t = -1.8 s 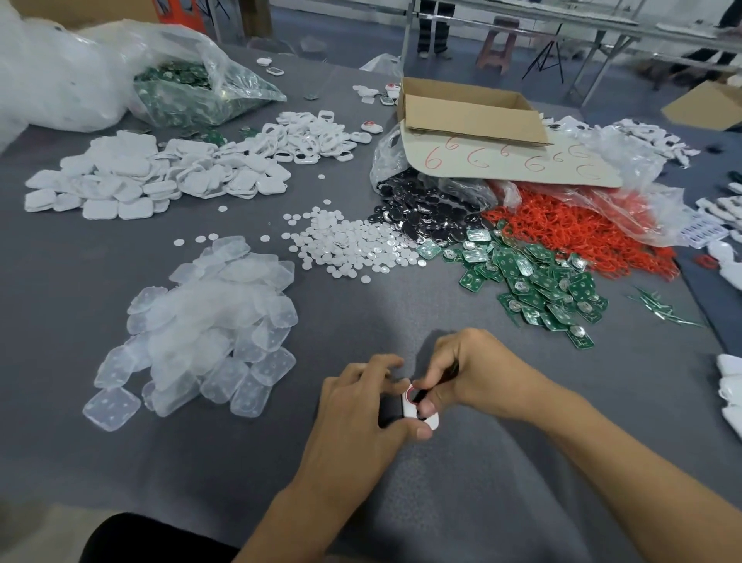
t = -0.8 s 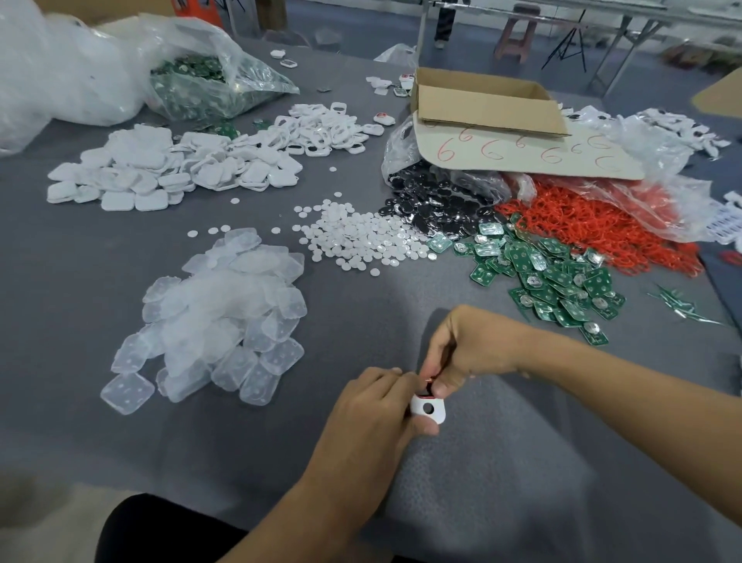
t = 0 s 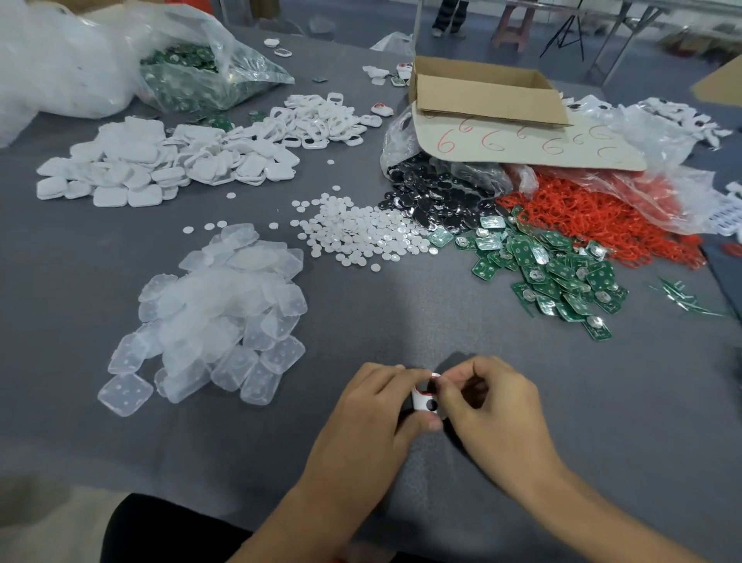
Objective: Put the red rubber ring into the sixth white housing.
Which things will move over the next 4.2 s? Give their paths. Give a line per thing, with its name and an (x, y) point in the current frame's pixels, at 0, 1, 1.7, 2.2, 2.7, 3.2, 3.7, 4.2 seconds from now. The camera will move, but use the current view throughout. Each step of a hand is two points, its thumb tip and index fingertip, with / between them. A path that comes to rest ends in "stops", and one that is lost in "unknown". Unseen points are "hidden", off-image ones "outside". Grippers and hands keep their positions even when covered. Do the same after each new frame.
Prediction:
white housing with two holes: (427, 397) (428, 413) (428, 413) (425, 398) (425, 401) (426, 402) (427, 404) (423, 389)
red rubber ring: (431, 385) (431, 383) (441, 380) (447, 378) (432, 384) (417, 389) (423, 389) (430, 388)
left hand: (443, 419)/(435, 375) (439, 394)/(434, 377) (436, 388)/(441, 391) (451, 438)/(430, 342) (453, 441)/(419, 346) (448, 438)/(416, 371) (446, 435)/(413, 375) (425, 407)/(426, 357)
right hand: (443, 383)/(444, 392) (434, 388)/(430, 387) (439, 413)/(431, 383) (455, 391)/(450, 379) (429, 395)/(415, 394) (422, 404)/(418, 387) (419, 409)/(417, 386) (412, 414)/(416, 377)

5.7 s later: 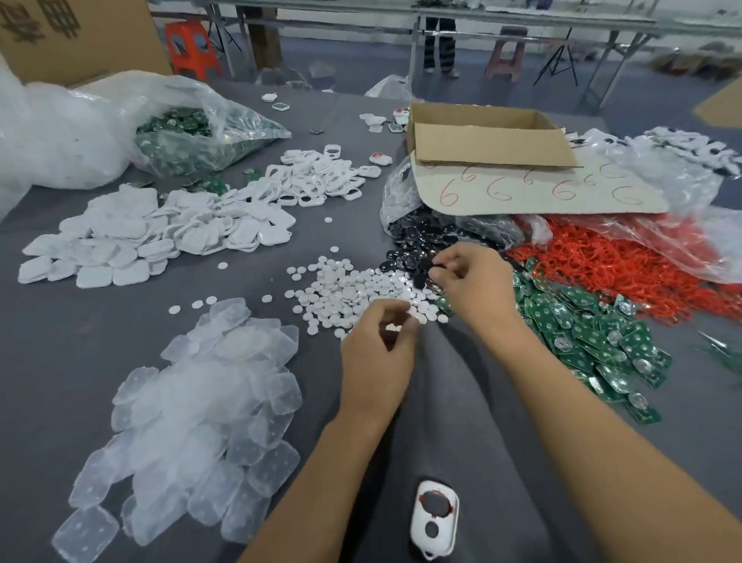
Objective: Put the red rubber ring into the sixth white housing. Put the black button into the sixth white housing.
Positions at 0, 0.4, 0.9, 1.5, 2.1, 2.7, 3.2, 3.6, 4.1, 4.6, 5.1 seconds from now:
white housing with two holes: (435, 519) (435, 519) (435, 519) (424, 512) (432, 507) (423, 498) (420, 501) (420, 503) (421, 506) (415, 509) (414, 512)
black button: hidden (445, 416) (479, 489) (434, 497) (426, 493) (419, 488) (416, 489) stops
small white round button: hidden hidden hidden hidden hidden (379, 345) (447, 409) (460, 445) (476, 454) (422, 521) (421, 517)
left hand: (413, 320)/(412, 308) (433, 440)/(443, 424) (476, 532)/(448, 456) outside/(429, 469) outside/(425, 475) (457, 539)/(422, 475) (457, 538)/(422, 479) (458, 546)/(422, 478) (448, 551)/(420, 475) (444, 558)/(420, 469) (439, 557)/(427, 480)
right hand: (436, 273)/(434, 263) (460, 448)/(443, 408) (495, 535)/(477, 469) (442, 518)/(427, 513) (430, 497)/(442, 486) (384, 347)/(383, 347) (465, 409)/(451, 417) (471, 449)/(455, 447) (489, 458)/(483, 462) (437, 521)/(432, 532) (434, 504)/(431, 501)

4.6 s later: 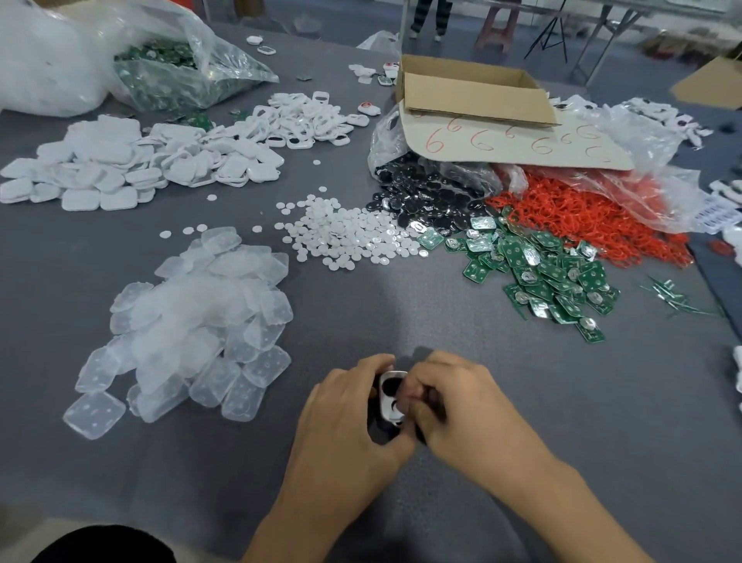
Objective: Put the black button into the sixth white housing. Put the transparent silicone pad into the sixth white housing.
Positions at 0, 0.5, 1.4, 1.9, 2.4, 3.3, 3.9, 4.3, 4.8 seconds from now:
transparent silicone pad: hidden hidden hidden hidden hidden (256, 329) (320, 313) (394, 354) (399, 375)
left hand: (417, 427)/(399, 364) (412, 428)/(404, 369) (327, 252)/(331, 228) (305, 170)/(311, 154) (431, 283)/(446, 263) (239, 318)/(249, 330) (314, 316)/(311, 303) (390, 336)/(372, 308) (396, 359)/(387, 329)
right hand: (412, 406)/(407, 409) (409, 395)/(407, 389) (339, 258)/(334, 240) (325, 193)/(319, 189) (510, 301)/(529, 276) (267, 319)/(256, 304) (325, 311)/(319, 319) (399, 364)/(391, 374) (412, 360)/(409, 370)

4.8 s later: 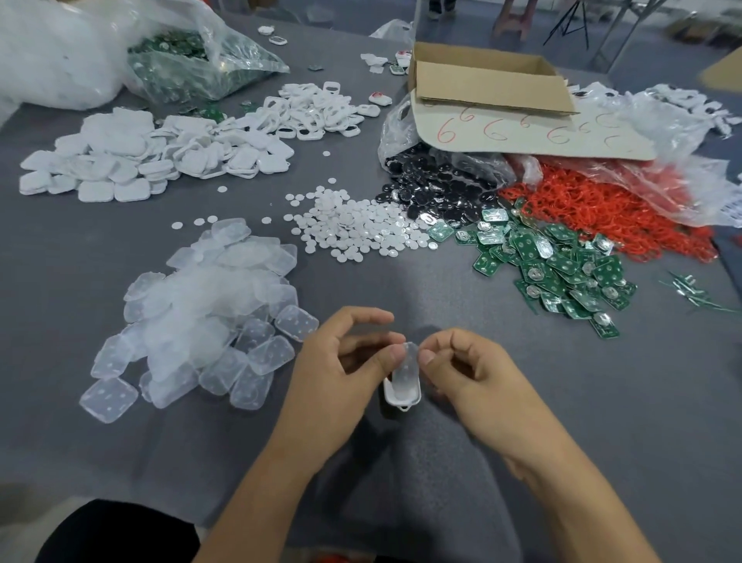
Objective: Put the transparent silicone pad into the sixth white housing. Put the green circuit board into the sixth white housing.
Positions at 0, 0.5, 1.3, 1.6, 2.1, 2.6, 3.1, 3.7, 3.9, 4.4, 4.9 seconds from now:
transparent silicone pad: (405, 368) (405, 370) (401, 382) (403, 382) (402, 384) (401, 385) (401, 385) (401, 385) (401, 385) hidden hidden
green circuit board: hidden hidden hidden hidden hidden hidden (508, 294) (415, 357) (413, 362) (400, 380) (400, 383)
left hand: (402, 351)/(392, 321) (401, 373)/(385, 322) (413, 417)/(390, 329) (415, 419)/(396, 337) (507, 321)/(509, 297) (513, 285)/(516, 293) (506, 279)/(513, 270) (414, 370)/(403, 334) (412, 381)/(400, 344) (411, 415)/(371, 330) (410, 412)/(372, 333)
right hand: (418, 353)/(415, 363) (421, 356)/(420, 369) (413, 385)/(410, 376) (409, 388)/(401, 372) (527, 319)/(532, 298) (529, 302)/(538, 294) (512, 299)/(524, 271) (425, 349)/(425, 340) (424, 356)/(424, 343) (404, 363)/(391, 356) (404, 389)/(398, 359)

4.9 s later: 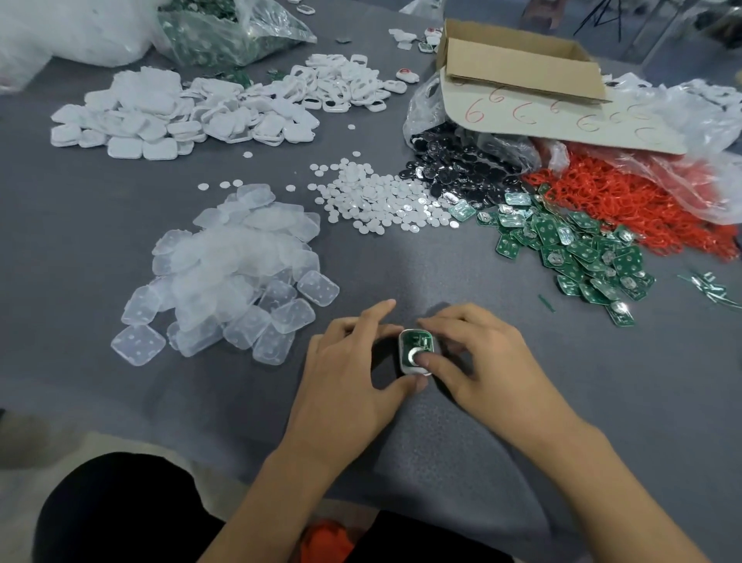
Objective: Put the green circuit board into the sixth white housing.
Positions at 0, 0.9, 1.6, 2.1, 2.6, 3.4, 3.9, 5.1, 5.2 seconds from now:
left hand: (425, 378)/(393, 301) (427, 379)/(397, 306) (422, 373)/(403, 311) (419, 360)/(410, 326) (420, 360)/(411, 325) (417, 357)/(410, 321) (417, 357)/(409, 319) (261, 144)/(265, 150) (263, 145)/(267, 147)
right hand: (420, 357)/(416, 327) (433, 364)/(423, 349) (426, 363)/(418, 350) (429, 365)/(418, 353) (425, 359)/(421, 348) (428, 361)/(420, 343) (425, 359)/(422, 342) (281, 159)/(280, 156) (283, 158)/(282, 143)

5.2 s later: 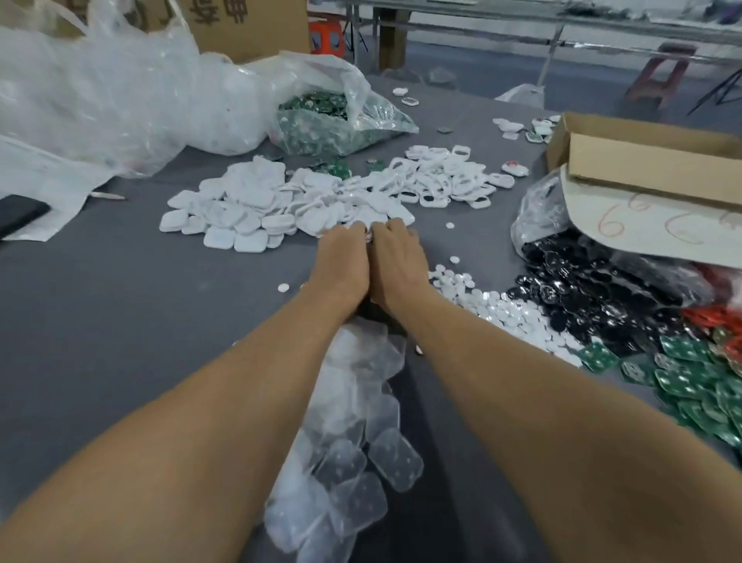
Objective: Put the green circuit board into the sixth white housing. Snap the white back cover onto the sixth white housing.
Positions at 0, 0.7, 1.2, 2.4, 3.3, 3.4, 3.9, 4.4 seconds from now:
white back cover: hidden hidden (477, 365) (475, 373) (483, 367) (477, 365) (531, 389) (589, 506)
white housing with two holes: hidden hidden hidden hidden (508, 443) (508, 444) (540, 499) (540, 499)
small white round button: hidden hidden outside (620, 551) hidden hidden hidden outside
left hand: (353, 246)/(357, 246) (360, 217)/(348, 206) (446, 376)/(445, 345) (441, 375)/(451, 375) (460, 399)/(464, 400) (461, 404)/(462, 388) (537, 384)/(523, 364) (575, 527)/(555, 511)
right hand: (371, 259)/(372, 241) (415, 209)/(404, 179) (507, 382)/(483, 360) (506, 373)/(486, 370) (489, 375)/(480, 355) (485, 377)/(484, 373) (540, 390)/(547, 382) (612, 545)/(606, 490)

